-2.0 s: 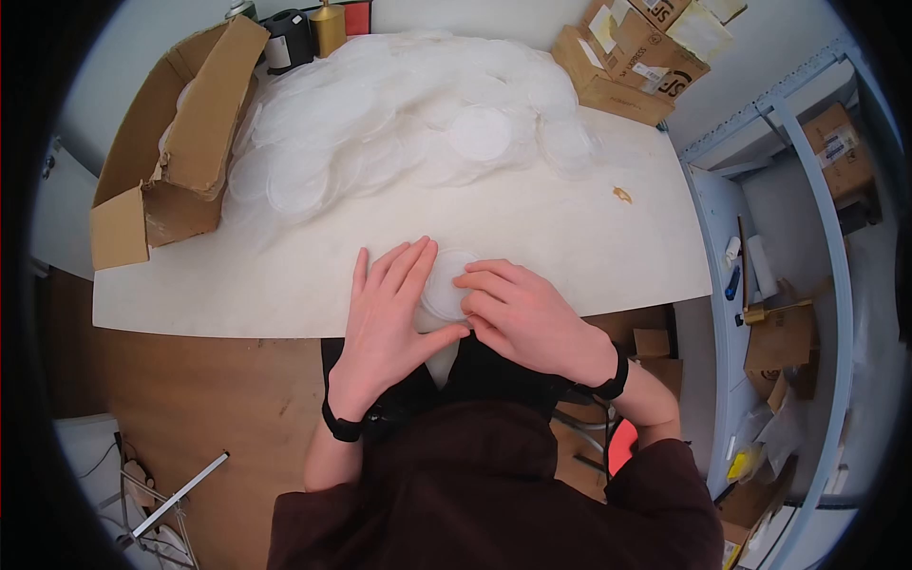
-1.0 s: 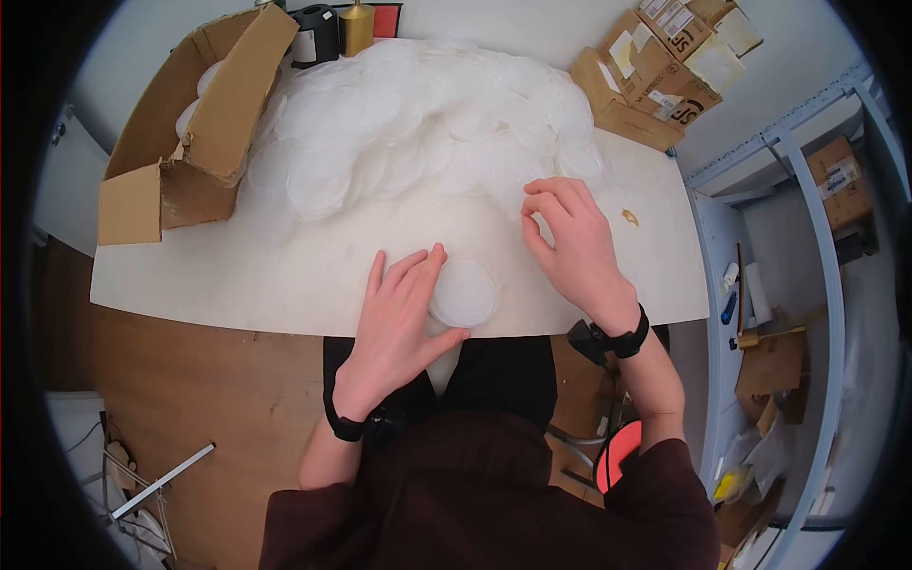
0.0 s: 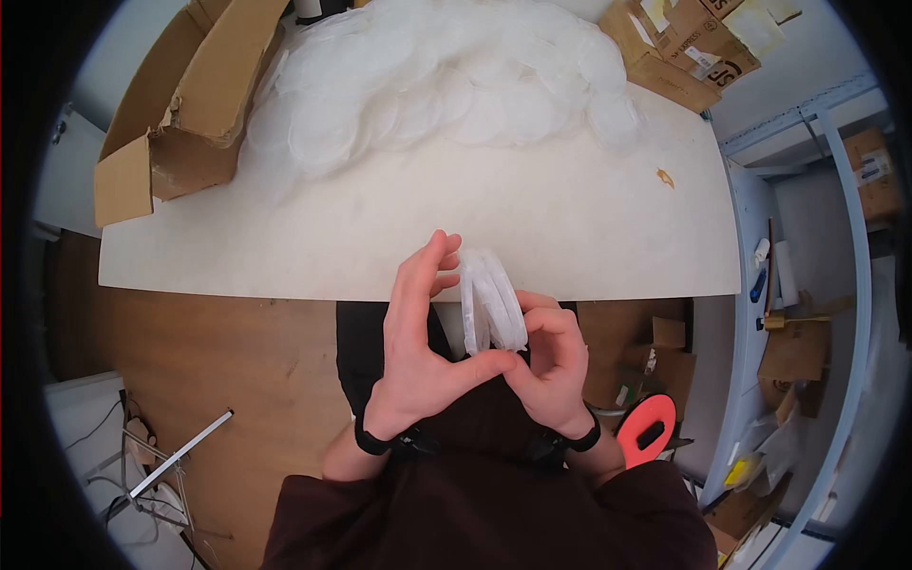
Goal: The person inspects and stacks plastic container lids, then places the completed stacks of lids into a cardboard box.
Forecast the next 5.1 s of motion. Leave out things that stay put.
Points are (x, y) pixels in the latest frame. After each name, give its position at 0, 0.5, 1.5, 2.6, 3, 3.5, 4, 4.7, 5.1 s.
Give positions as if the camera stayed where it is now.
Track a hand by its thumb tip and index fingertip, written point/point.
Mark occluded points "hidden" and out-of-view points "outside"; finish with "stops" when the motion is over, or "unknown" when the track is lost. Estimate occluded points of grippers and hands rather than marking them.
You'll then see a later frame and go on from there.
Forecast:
stack of translucent plastic lids: (490, 302) (493, 318) (486, 337) (489, 345) stops
left hand: (517, 358)/(440, 230) (504, 376)/(443, 254) (506, 402)/(452, 290) (501, 389)/(476, 287) (498, 401)/(472, 288) (499, 404)/(460, 285) (520, 427)/(461, 296) (522, 420)/(456, 309) (520, 416)/(469, 303)
right hand: (489, 359)/(506, 326) (494, 371)/(512, 334) (498, 385)/(511, 341) (502, 391)/(512, 374) (507, 389)/(511, 380) (509, 385)/(511, 377) (517, 387)/(519, 380) (530, 384)/(518, 377) (523, 380)/(520, 375)

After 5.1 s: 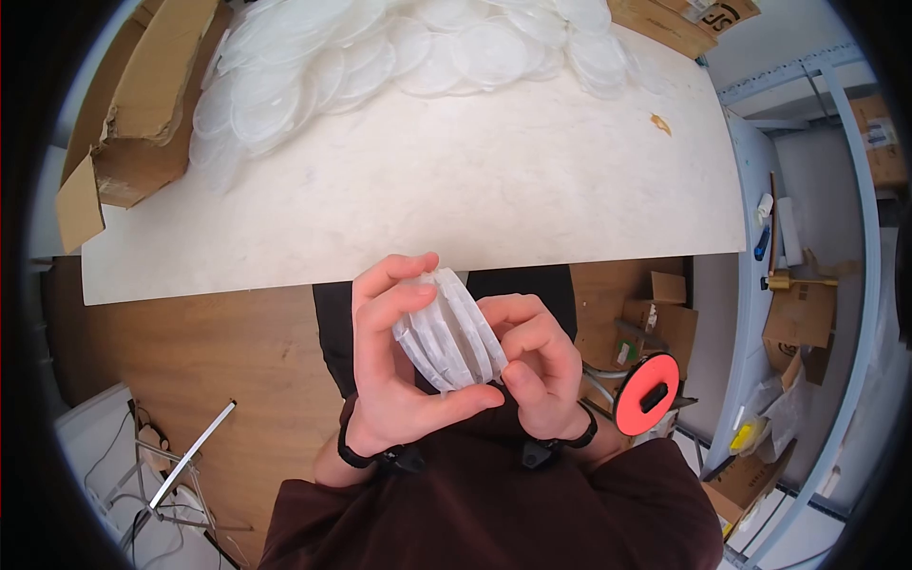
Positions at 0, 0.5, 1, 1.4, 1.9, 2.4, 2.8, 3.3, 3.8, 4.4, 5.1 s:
stack of translucent plastic lids: (449, 332) (423, 322) (418, 214) (427, 214) (425, 219) (429, 219) (438, 212) (439, 212) (440, 212) (432, 213) (434, 236)
translucent plastic lid: hidden (490, 51) (490, 51) (490, 51) (483, 56) (428, 211) hidden hidden hidden hidden hidden
translucent plastic lid: hidden hidden hidden hidden hidden hidden (542, 8) (538, 12) (547, 42) (425, 209) hidden
left hand: (500, 407)/(424, 282) (471, 400)/(378, 219) (420, 246)/(375, 154) (438, 266)/(388, 164) (422, 271)/(377, 158) (433, 271)/(386, 163) (435, 266)/(401, 178) (436, 263)/(401, 178) (431, 261)/(395, 172) (437, 264)/(383, 162) (453, 293)/(397, 174)
right hand: (499, 368)/(496, 360) (442, 380)/(428, 351) (459, 266)/(442, 232) (521, 98)/(516, 81) (519, 91)/(517, 85) (463, 270)/(460, 253) (532, 124)/(528, 97) (559, 50)/(558, 38) (576, 95)/(580, 85) (468, 263)/(467, 247) (460, 292)/(467, 267)

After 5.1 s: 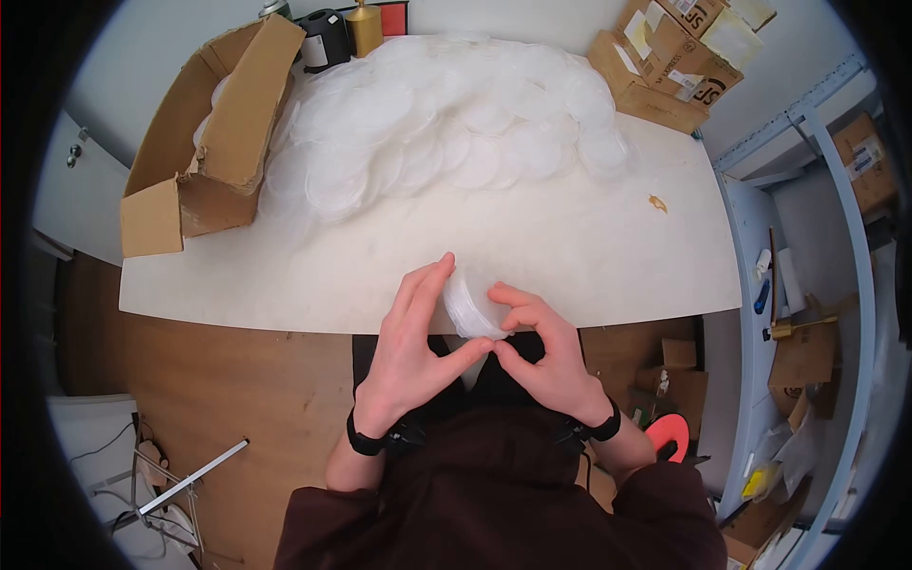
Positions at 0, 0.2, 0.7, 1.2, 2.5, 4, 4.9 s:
stack of translucent plastic lids: (475, 302) (484, 313) (502, 350) (501, 351) (503, 356) (465, 309) (469, 270)
translucent plastic lid: hidden hidden hidden hidden hidden (539, 157) (473, 251)
left hand: (487, 347)/(450, 254) (502, 355)/(450, 264) (515, 409)/(456, 303) (496, 401)/(475, 323) (529, 414)/(478, 304) (461, 320)/(444, 260) (475, 307)/(428, 226)
right hand: (491, 348)/(498, 327) (492, 366)/(505, 336) (507, 404)/(521, 361) (518, 405)/(531, 370) (517, 411)/(533, 389) (509, 362)/(515, 326) (514, 276)/(514, 266)

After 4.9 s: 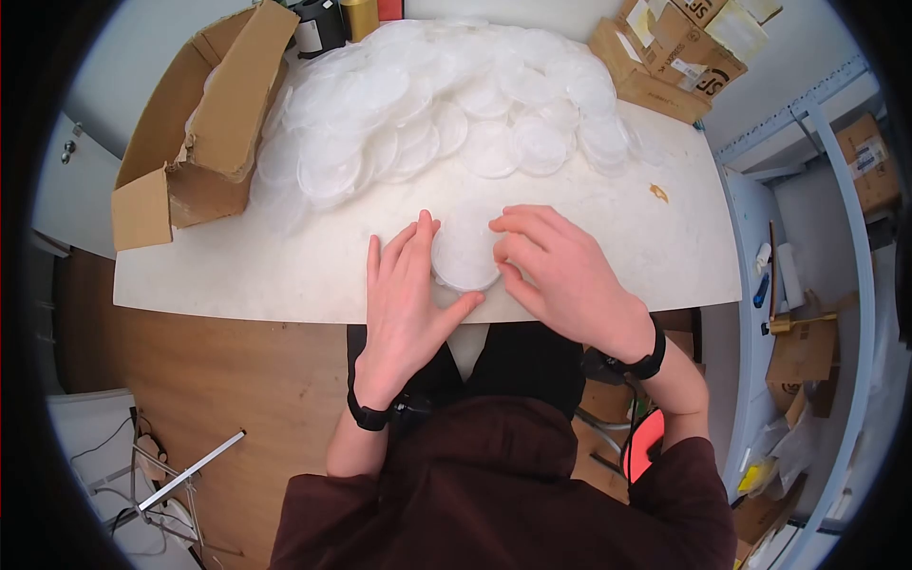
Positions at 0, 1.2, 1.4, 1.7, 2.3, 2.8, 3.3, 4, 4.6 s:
translucent plastic lid: hidden (491, 215) (474, 252) hidden hidden hidden hidden hidden hidden
translucent plastic lid: (540, 145) (540, 145) (540, 145) (540, 145) (517, 185) (483, 255) hidden hidden hidden
translucent plastic lid: (492, 151) (492, 151) (492, 151) (492, 151) (492, 151) (492, 151) (491, 193) hidden hidden
translucent plastic lid: hidden hidden hidden hidden hidden (566, 163) (566, 163) (563, 164) (481, 255)
left hand: (470, 296)/(422, 212) (478, 294)/(437, 220) (479, 300)/(436, 222) (476, 297)/(443, 226) (483, 297)/(438, 222) (482, 302)/(444, 228) (476, 302)/(436, 223) (481, 299)/(444, 226) (481, 302)/(437, 221)
right hand: (511, 265)/(512, 254) (529, 249)/(530, 238) (501, 292)/(503, 283) (525, 247)/(521, 231) (548, 215)/(552, 207) (509, 262)/(501, 245) (525, 228)/(527, 220) (561, 192)/(560, 178) (505, 303)/(505, 287)

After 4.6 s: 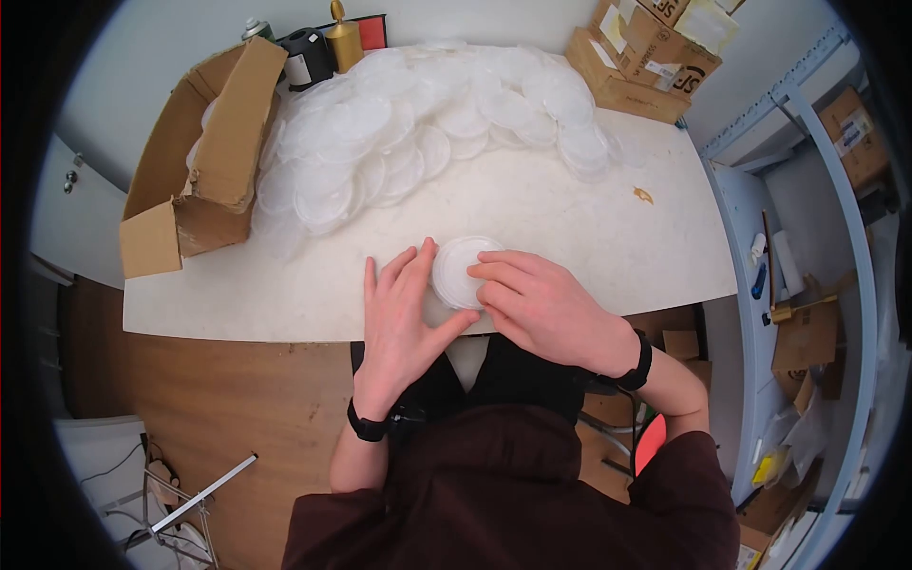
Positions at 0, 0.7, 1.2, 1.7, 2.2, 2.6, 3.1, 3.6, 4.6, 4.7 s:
translucent plastic lid: hidden hidden hidden (608, 151) (475, 264) (466, 270) hidden hidden hidden hidden
translucent plastic lid: hidden hidden hidden hidden hidden hidden (620, 167) (507, 262) hidden hidden
left hand: (472, 314)/(425, 240) (465, 317)/(433, 248) (464, 311)/(440, 251) (463, 310)/(439, 249) (467, 313)/(425, 235) (466, 316)/(431, 245) unknown
right hand: (493, 312)/(491, 297) (487, 312)/(480, 299) (485, 315)/(477, 301) (625, 167)/(627, 156) (530, 289)/(528, 275) (500, 312)/(492, 295) (638, 164)/(637, 155) (548, 275)/(549, 263) (597, 162)/(596, 156) (603, 168)/(602, 162)

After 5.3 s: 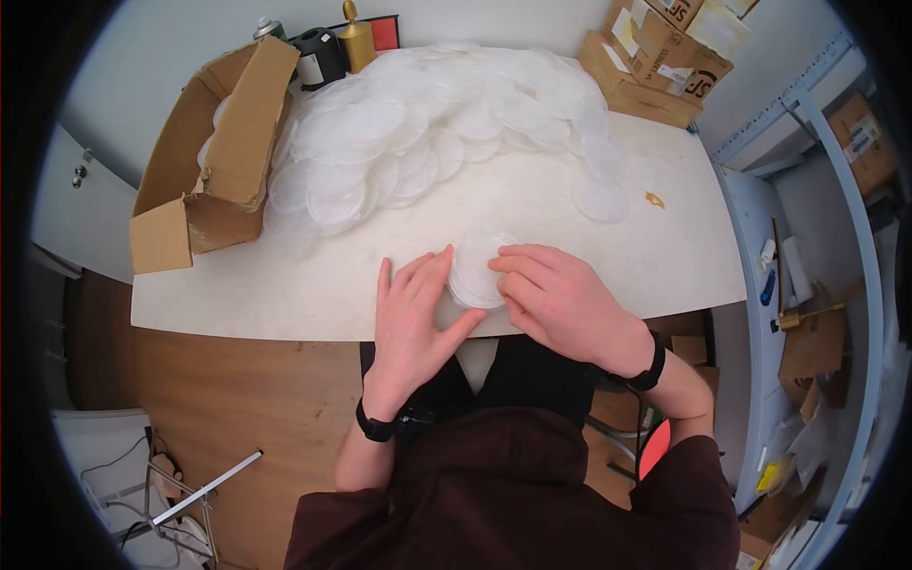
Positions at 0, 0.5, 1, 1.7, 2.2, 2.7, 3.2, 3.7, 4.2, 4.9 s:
translucent plastic lid: (600, 198) (600, 198) (575, 217) (486, 269) hidden hidden hidden hidden hidden hidden
translucent plastic lid: hidden hidden hidden (619, 199) (605, 209) (486, 265) hidden hidden hidden hidden
translucent plastic lid: hidden hidden hidden hidden hidden (605, 177) (605, 177) (564, 228) (477, 265) hidden
right hand: (514, 301)/(512, 291) (555, 252)/(553, 235) (593, 248)/(598, 240) (515, 317)/(506, 296) (619, 234)/(620, 230) (518, 307)/(512, 293) (561, 238)/(562, 214) (572, 250)/(577, 239) (506, 311)/(497, 291) (539, 134)/(539, 125)

